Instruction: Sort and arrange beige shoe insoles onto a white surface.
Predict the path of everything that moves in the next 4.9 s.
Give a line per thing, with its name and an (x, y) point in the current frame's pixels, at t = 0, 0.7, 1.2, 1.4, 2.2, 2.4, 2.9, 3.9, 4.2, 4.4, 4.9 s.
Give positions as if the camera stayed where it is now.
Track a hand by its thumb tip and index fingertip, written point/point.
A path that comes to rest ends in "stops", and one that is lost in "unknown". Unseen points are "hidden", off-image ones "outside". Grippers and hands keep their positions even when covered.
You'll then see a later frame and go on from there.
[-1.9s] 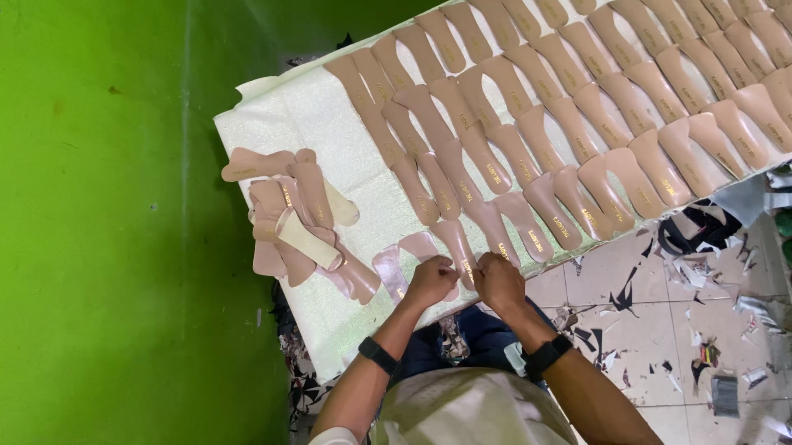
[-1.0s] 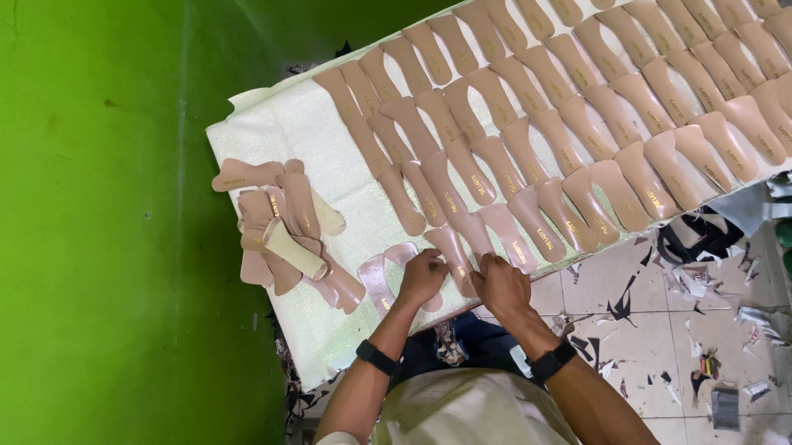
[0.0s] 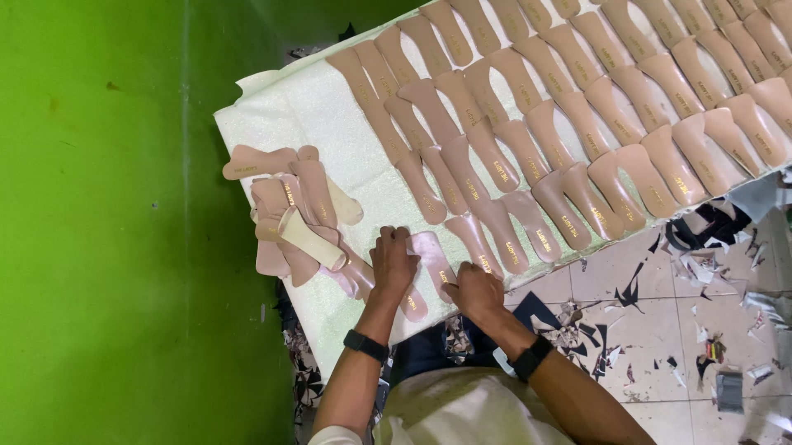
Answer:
beige insole with gold lettering: (434, 261) (448, 259) (447, 247) stops
beige insole with gold lettering: (410, 295) (410, 298) (407, 291) (404, 283) (409, 270) (418, 265) (425, 263) (412, 287) stops
left hand: (417, 259)/(406, 232) (428, 249)/(418, 227) (393, 255)/(387, 234) (377, 268)/(376, 245) (393, 257)/(385, 254) (403, 253)/(396, 251) (410, 249)/(403, 247) (296, 300)/(296, 297) (278, 294)/(279, 292) (273, 267)/(263, 265) (286, 236)/(266, 232)
right hand: (443, 288)/(464, 281) (468, 276)/(475, 271) (446, 285)/(454, 278) (415, 303)/(433, 284) (407, 308)/(427, 278) (415, 305)/(437, 273) (428, 299)/(446, 272) (413, 280)/(420, 271) (364, 264)/(374, 258) (332, 239)/(340, 212) (285, 220)/(326, 187)

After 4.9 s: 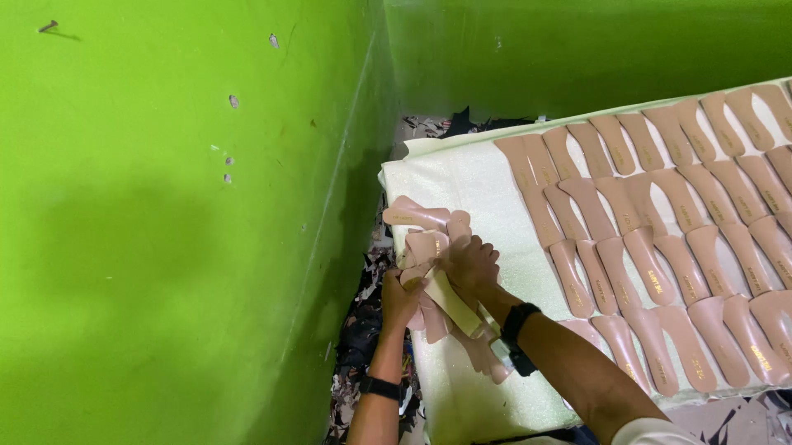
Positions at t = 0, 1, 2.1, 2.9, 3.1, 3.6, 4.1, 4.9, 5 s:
beige insole with gold lettering: (457, 244) (461, 259) (514, 287) (459, 288) (468, 292) (468, 307) (514, 338) (520, 362) (519, 363)
left hand: (426, 280)/(402, 270) (417, 272)/(405, 269) (415, 272)/(400, 262) (456, 306)/(454, 295) (458, 300)/(458, 300) (449, 296)/(452, 296) (445, 296)/(447, 296) (503, 313)/(504, 316) (506, 313)/(504, 315)
right hand: (433, 265)/(474, 243) (465, 268)/(465, 265) (519, 297)/(510, 292) (467, 294)/(468, 288) (472, 287)/(473, 272) (483, 304)/(482, 295) (532, 292)/(527, 291) (520, 323)/(513, 303) (520, 325)/(515, 306)

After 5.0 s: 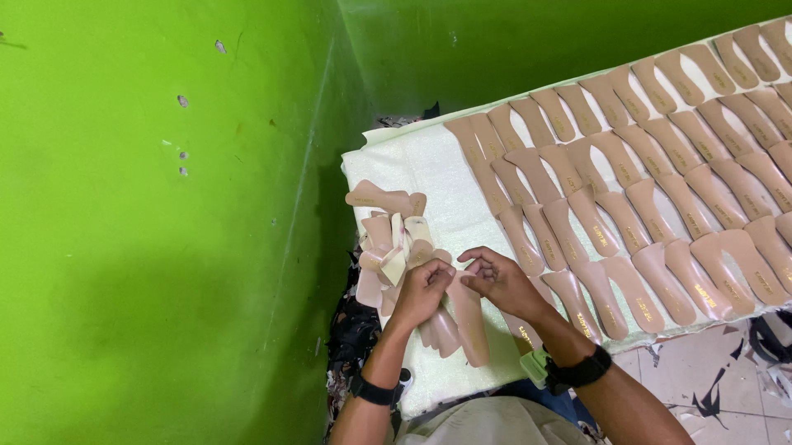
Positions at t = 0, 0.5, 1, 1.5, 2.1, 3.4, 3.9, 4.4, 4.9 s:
beige insole with gold lettering: (468, 316) (488, 281) (516, 281) (499, 275) (489, 265) (438, 158) (439, 160) (444, 158) (445, 156)
left hand: (453, 273)/(454, 276) (461, 259)/(458, 247) (489, 271)/(500, 258) (486, 262)/(484, 243) (470, 245)/(471, 228) (419, 131)/(420, 127) (422, 132)/(423, 128) (427, 131)/(426, 128) (428, 133)/(426, 131)
right hand: (463, 280)/(458, 264) (505, 303)/(502, 295) (550, 302)/(540, 291) (531, 300)/(527, 294) (520, 290)/(520, 272) (458, 162)/(458, 161) (458, 167)/(459, 168) (458, 161)/(464, 160) (463, 155)/(467, 156)

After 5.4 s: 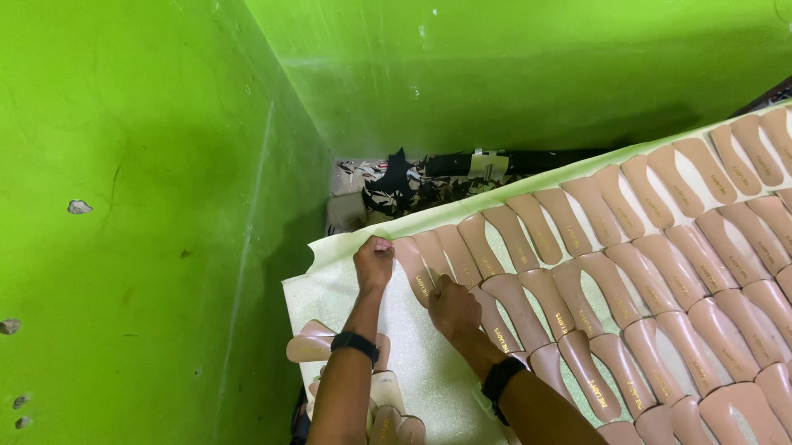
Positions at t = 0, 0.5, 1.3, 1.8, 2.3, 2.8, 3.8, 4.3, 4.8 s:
beige insole with gold lettering: hidden hidden (375, 433) (375, 433) (375, 433) outside outside outside outside
beige insole with gold lettering: hidden hidden (400, 432) (400, 432) (400, 432) outside outside outside outside
left hand: (391, 247)/(389, 245) (387, 251)/(388, 245) (323, 323)/(328, 315) outside outside outside outside outside outside
right hand: (432, 292)/(439, 295) (426, 287)/(435, 291) (437, 314)/(439, 312) (450, 432)/(447, 422) outside outside outside outside outside

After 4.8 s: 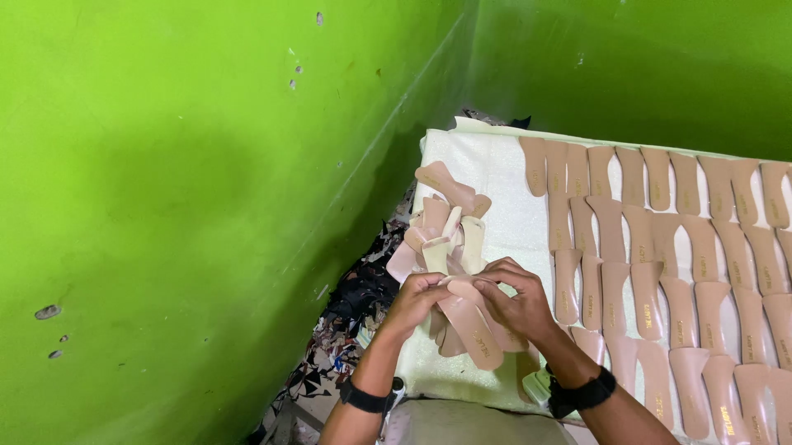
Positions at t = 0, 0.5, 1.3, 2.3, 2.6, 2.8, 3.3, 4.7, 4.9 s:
beige insole with gold lettering: (497, 321) (485, 299) (522, 293) (540, 310) (551, 321) (540, 348) (557, 365) (495, 344) (497, 346)
beige insole with gold lettering: (471, 329) (477, 336) (451, 313) (435, 307) stops
left hand: (451, 291)/(459, 288) (466, 287)/(465, 291) (438, 287)/(436, 280) (556, 338)/(544, 282) (545, 324)/(545, 322) (557, 329)/(570, 325) (564, 345)/(564, 333) (492, 342)/(485, 342) (495, 344)/(487, 342)
right hand: (477, 287)/(474, 280) (467, 302)/(477, 287) (539, 259)/(543, 251) (559, 307)/(554, 298) (596, 336)/(589, 308) (625, 358)/(624, 334) (596, 404)/(594, 400) (518, 394)/(521, 383) (515, 393)/(518, 385)

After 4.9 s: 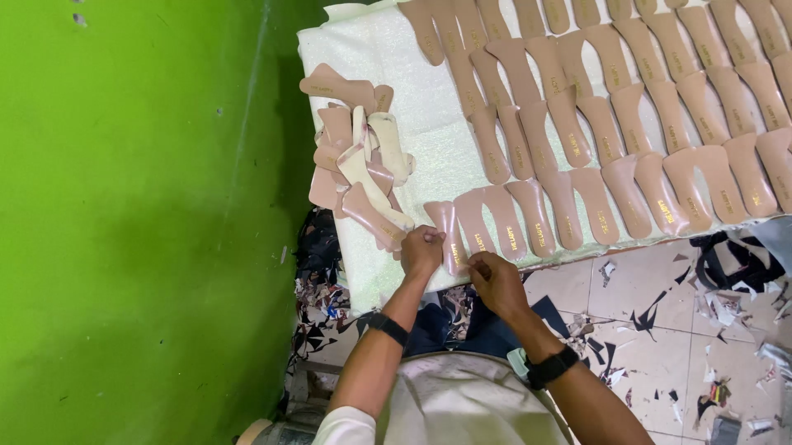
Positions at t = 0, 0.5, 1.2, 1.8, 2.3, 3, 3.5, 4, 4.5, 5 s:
right hand: (470, 271)/(471, 263) (470, 270)/(475, 268) (473, 271)/(478, 269) (475, 272)/(479, 270) (483, 257)/(499, 241) (487, 247)/(499, 243) (493, 240)/(503, 242) (502, 242)/(508, 243) (499, 251)/(501, 239) (475, 258)/(469, 238)

